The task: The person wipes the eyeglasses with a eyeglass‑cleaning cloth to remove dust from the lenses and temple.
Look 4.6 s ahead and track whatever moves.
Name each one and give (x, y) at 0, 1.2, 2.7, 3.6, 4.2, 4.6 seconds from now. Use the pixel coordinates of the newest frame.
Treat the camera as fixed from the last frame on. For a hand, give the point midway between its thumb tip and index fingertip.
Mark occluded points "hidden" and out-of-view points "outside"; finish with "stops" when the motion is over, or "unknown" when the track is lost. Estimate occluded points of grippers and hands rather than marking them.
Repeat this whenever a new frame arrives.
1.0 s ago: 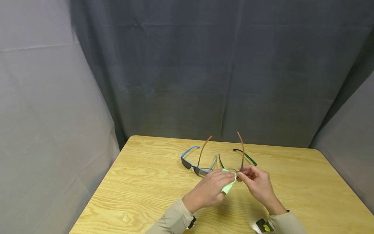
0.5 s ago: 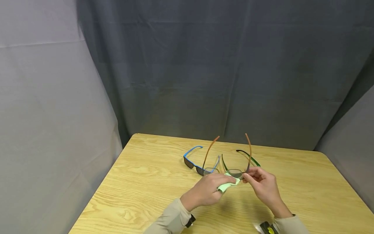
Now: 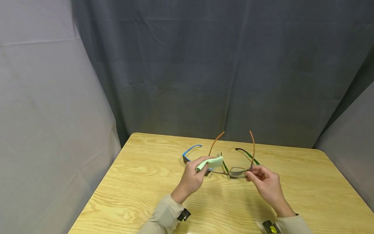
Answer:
light green cleaning cloth: (210, 163) (208, 157) (204, 163) (203, 157) (206, 152) (206, 150)
clear-lens eyeglasses with orange temples: (227, 172) (224, 171) (221, 173) (217, 180) (217, 183) (216, 186)
left hand: (217, 159) (209, 154) (208, 162) (208, 155) (211, 152) (210, 150)
right hand: (251, 170) (249, 169) (243, 171) (237, 176) (238, 179) (237, 181)

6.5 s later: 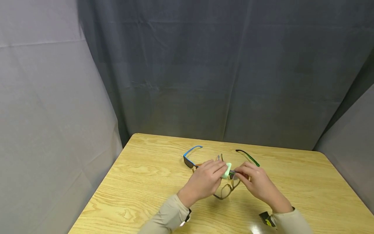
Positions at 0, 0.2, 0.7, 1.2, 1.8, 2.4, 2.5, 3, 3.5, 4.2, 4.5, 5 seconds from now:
light green cleaning cloth: (227, 170) (228, 171) (229, 172) (230, 174) (230, 175) (230, 175) (230, 175) (228, 173) (225, 172) (221, 169) (219, 168) (217, 167)
clear-lens eyeglasses with orange temples: (231, 187) (231, 188) (231, 188) (230, 189) (231, 194) (233, 194) (233, 194) (234, 195) (235, 196) (237, 197) (237, 198) (239, 199)
left hand: (229, 169) (229, 170) (233, 173) (233, 173) (232, 171) (231, 171) (231, 171) (229, 171) (227, 169) (223, 167) stops
right hand: (239, 174) (239, 173) (237, 173) (237, 174) (237, 176) (238, 177) (238, 177) (239, 177) (241, 177) (244, 177) (244, 177) (247, 177)

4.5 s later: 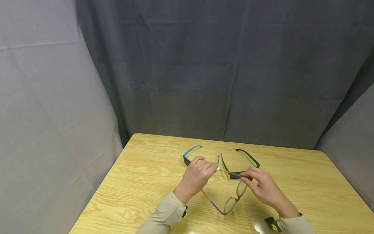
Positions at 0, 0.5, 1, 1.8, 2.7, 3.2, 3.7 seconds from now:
light green cleaning cloth: (218, 168) (216, 167) (214, 166) (211, 165) (194, 168) (193, 170) (193, 172)
clear-lens eyeglasses with orange temples: (237, 198) (239, 199) (240, 200) (241, 198) (258, 195) (264, 187) (275, 179)
left hand: (221, 167) (220, 165) (218, 165) (214, 163) (201, 167) (201, 168) (200, 170)
right hand: (244, 177) (246, 177) (248, 177) (249, 177) (268, 175) (280, 168) (297, 167)

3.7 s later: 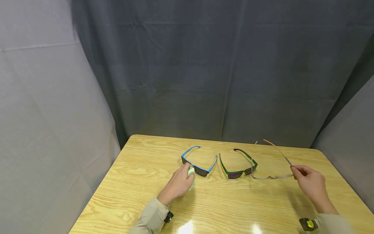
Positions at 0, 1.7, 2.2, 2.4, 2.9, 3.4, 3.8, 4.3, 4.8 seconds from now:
light green cleaning cloth: (191, 173) (195, 184) (195, 184) stops
clear-lens eyeglasses with orange temples: (273, 177) hidden (298, 171) stops
left hand: (198, 171) (200, 177) (199, 178) (199, 176) (199, 176) (200, 178) stops

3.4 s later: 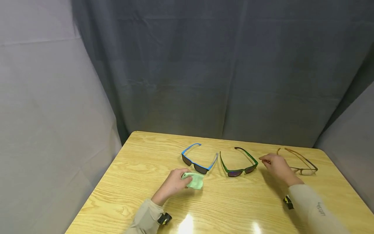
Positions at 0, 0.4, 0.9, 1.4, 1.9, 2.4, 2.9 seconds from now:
right hand: (264, 159) (260, 160) (259, 163) (260, 169) (262, 170) (262, 169) (262, 167)

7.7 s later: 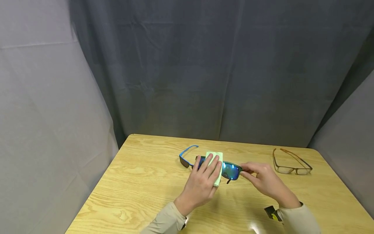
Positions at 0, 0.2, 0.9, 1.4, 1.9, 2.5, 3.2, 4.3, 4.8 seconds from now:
light green cleaning cloth: (216, 167) (219, 169) (224, 174) (226, 175) (228, 177) (228, 179) (221, 174) (193, 163) (193, 166)
left hand: (224, 169) (226, 172) (230, 177) (232, 177) (233, 179) (232, 181) (224, 175) (201, 159) (202, 160)

